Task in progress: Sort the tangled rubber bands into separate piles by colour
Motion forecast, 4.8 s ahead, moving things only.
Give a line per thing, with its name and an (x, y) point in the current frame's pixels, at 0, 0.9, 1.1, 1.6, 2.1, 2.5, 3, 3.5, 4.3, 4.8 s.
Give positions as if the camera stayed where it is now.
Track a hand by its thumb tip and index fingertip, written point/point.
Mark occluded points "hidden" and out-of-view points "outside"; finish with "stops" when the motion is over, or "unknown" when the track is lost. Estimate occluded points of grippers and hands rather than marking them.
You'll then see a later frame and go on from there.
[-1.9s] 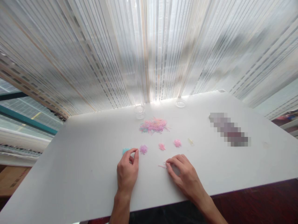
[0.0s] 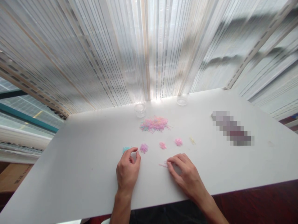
coral pink rubber band: hidden (168, 167) (168, 168) (168, 167) (165, 167) (169, 161) (164, 147) hidden hidden hidden
left hand: (136, 152)/(137, 150) (158, 165)/(160, 166) (158, 165)/(160, 166) (161, 170)/(163, 166) (160, 168)/(163, 168) (158, 167)/(160, 163) (157, 167)/(160, 164) (155, 167)/(159, 165) (160, 168)/(163, 166) (160, 168)/(162, 169)
right hand: (170, 162)/(167, 164) (175, 168)/(173, 169) (175, 167)/(174, 171) (173, 168)/(170, 171) (172, 168)/(170, 170) (172, 159)/(171, 160) (167, 147)/(166, 146) (174, 165)/(173, 164) (169, 168)/(167, 171) (169, 169)/(166, 170)

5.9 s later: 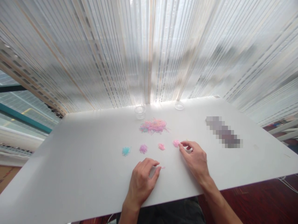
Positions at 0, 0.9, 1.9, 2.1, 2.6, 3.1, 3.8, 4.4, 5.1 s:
pink rubber band: (162, 167) (162, 167) (161, 167) (162, 168) (162, 168) (162, 167) (178, 147) stops
right hand: (179, 143)/(180, 145) (178, 151)/(176, 141) (173, 166)/(168, 163) (167, 167)/(164, 169) (167, 167)/(165, 171) (167, 168)/(164, 169) (180, 148)/(179, 149) (180, 144)/(180, 145) (184, 148)/(179, 145)

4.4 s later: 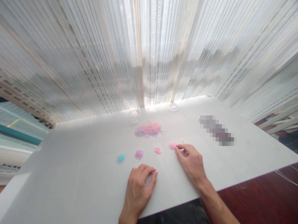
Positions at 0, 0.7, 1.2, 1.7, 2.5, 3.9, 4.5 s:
left hand: (153, 173)/(155, 175) (152, 171)/(154, 176) (155, 173)/(155, 179) (141, 137)/(143, 129) (159, 131)/(158, 129) (157, 124)/(156, 120) (156, 125)/(157, 120)
right hand: (175, 147)/(175, 148) (179, 150)/(175, 148) (181, 152)/(176, 151) (185, 170)/(180, 176) stops

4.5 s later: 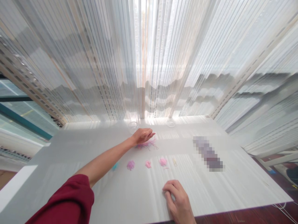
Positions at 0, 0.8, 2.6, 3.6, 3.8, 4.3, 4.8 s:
small clump of tangled rubber bands: (149, 138) (146, 136) hidden (147, 179) (146, 179) (142, 187) (143, 188)
right hand: (169, 189)/(163, 193) (168, 190)/(163, 193) (142, 134)/(140, 133) (150, 185)/(149, 179) (150, 187)/(148, 182) (147, 192)/(144, 182) (149, 186)/(146, 186)

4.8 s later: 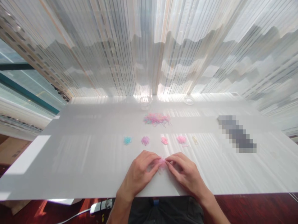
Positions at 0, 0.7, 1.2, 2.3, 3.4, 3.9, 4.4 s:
left hand: (160, 163)/(162, 160) (156, 161)/(159, 158) (156, 158)/(157, 156) (157, 162)/(160, 158) (157, 161)/(159, 160) (156, 160)/(157, 161) (154, 159)/(155, 161)
right hand: (169, 162)/(165, 162) (171, 160)/(169, 159) (166, 162)/(164, 159) (169, 156)/(168, 156) (164, 160)/(163, 160) (165, 160)/(164, 162) (163, 162)/(162, 165)

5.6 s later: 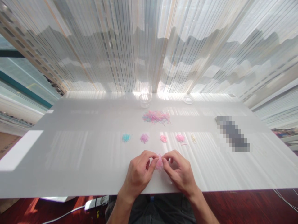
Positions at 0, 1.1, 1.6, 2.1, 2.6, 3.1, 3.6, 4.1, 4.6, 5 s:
pink rubber band: (162, 159) (181, 141) hidden hidden hidden hidden hidden hidden hidden hidden
pink rubber band: hidden hidden (162, 158) (167, 154) (177, 140) (183, 140) (182, 138) hidden hidden hidden
right hand: (164, 158)/(164, 163) (184, 149)/(181, 144) (165, 162)/(162, 160) (170, 154)/(169, 155) (179, 142)/(177, 144) (186, 141)/(185, 142) (186, 145)/(183, 139) (188, 146)/(184, 141) (164, 161)/(160, 159) (168, 157)/(166, 157)

